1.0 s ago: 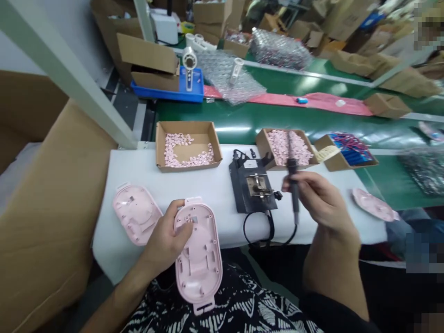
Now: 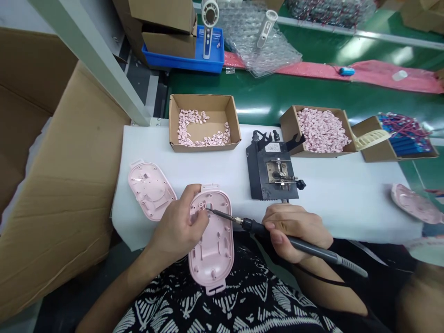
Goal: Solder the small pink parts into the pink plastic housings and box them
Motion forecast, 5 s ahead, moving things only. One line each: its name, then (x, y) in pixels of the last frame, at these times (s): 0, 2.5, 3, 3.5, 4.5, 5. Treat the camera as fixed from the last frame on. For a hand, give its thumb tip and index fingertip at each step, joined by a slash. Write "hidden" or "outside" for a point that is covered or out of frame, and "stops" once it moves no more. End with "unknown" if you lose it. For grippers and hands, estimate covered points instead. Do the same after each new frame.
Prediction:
soldering iron: (281, 238) hidden (269, 188) (281, 220) (277, 240) (276, 239)
pink oval plastic housing: (211, 239) (219, 178) stops
pink oval plastic housing: (152, 191) (152, 191) (177, 202) (209, 218) (203, 238) (202, 239)
left hand: (205, 208)/(205, 195) (181, 178)/(172, 164) unknown

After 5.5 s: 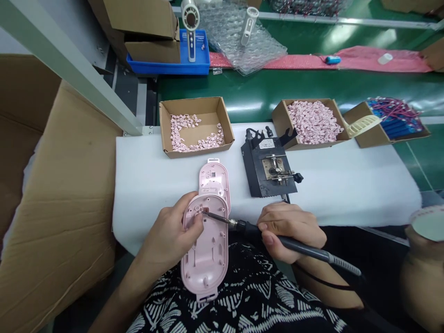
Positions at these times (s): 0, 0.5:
soldering iron: (275, 240) (301, 161)
pink oval plastic housing: (205, 246) (194, 208)
left hand: (204, 212)/(204, 198) (192, 182)/(190, 175)
right hand: (261, 230)/(262, 239) (288, 153)/(285, 146)

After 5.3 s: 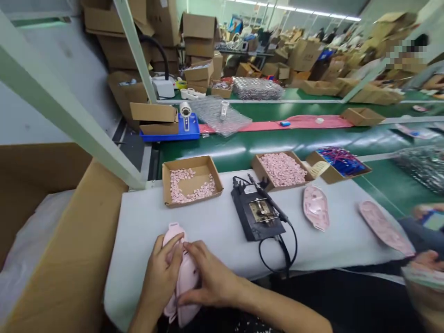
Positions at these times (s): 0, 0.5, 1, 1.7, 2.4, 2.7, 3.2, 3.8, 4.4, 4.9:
pink oval plastic housing: (172, 268) (173, 254) (174, 242) (183, 305) (195, 307) (194, 307) (193, 315) stops
pink oval plastic housing: (188, 285) (214, 234) (203, 234) stops
small pink plastic part: hidden hidden hidden hidden (188, 254) (188, 253) (186, 260) (185, 264) (191, 260) (191, 265)
right hand: (181, 308)/(181, 245) (201, 220)/(201, 207) (208, 186)/(204, 180) (190, 187)/(190, 186) (198, 269)/(187, 260) (198, 265)/(188, 259) (199, 263)/(192, 255) (199, 260)/(194, 261) (198, 264)/(192, 262) (200, 270)/(192, 266)

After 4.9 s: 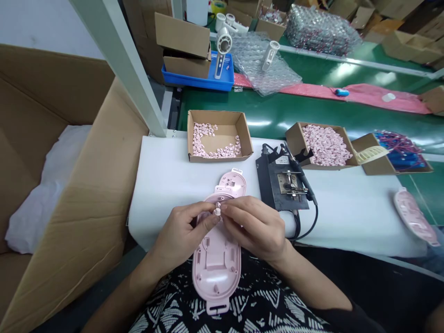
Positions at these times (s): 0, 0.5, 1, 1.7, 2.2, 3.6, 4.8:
soldering iron: (299, 173) (299, 173) (299, 173) (299, 173) (299, 173) (299, 173) (317, 166)
pink oval plastic housing: (216, 253) (216, 254) (219, 251) (190, 215) (193, 220) (218, 236) (220, 232)
small pink plastic part: (216, 211) (216, 209) (217, 205) (185, 193) (191, 196) (212, 212) (212, 201)
small pink plastic part: (219, 206) (219, 207) (220, 204) (230, 180) (229, 174) hidden hidden
left hand: (220, 214)/(223, 211) (221, 215)/(226, 211) (220, 213)/(221, 219) (187, 196)/(186, 195) (194, 202)/(193, 200) (214, 214)/(213, 195) (220, 201)/(217, 195)
right hand: (225, 217)/(221, 211) (225, 219)/(222, 213) (226, 216)/(222, 209) (236, 182)/(232, 183) (232, 180)/(227, 177) (219, 207)/(217, 189) (324, 175)/(313, 173)

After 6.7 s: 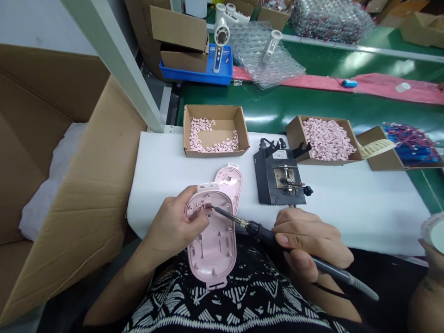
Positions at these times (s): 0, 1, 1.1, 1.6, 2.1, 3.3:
soldering iron: (286, 244) (278, 240) (278, 240) (277, 240) (276, 239) (318, 223)
pink oval plastic housing: (211, 237) (210, 237) (210, 237) (210, 237) (211, 236) (186, 183)
pink oval plastic housing: (228, 183) (228, 183) (228, 183) (228, 183) (228, 183) (229, 195)
left hand: (204, 210)/(207, 206) (203, 210)/(205, 208) (203, 210)/(205, 208) (203, 210)/(205, 207) (203, 210)/(204, 209) (224, 175)/(227, 161)
right hand: (294, 257)/(277, 244) (275, 238)/(268, 243) (275, 237)/(268, 243) (274, 237)/(268, 243) (274, 235)/(267, 240) (322, 221)/(311, 223)

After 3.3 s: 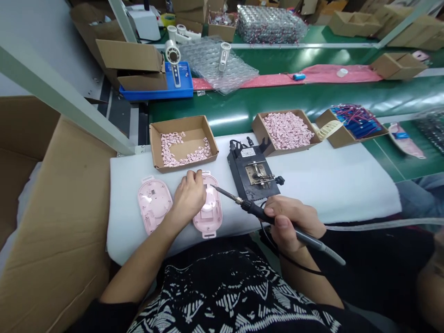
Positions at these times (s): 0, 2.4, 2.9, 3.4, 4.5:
soldering iron: (274, 218) hidden hidden (263, 257) hidden
pink oval plastic housing: (207, 205) (204, 253) (204, 253) (203, 253) (201, 250)
left hand: (201, 186)/(202, 172) (193, 228)/(201, 210) (194, 230)/(205, 214) (193, 228)/(201, 218) (193, 217)/(192, 202)

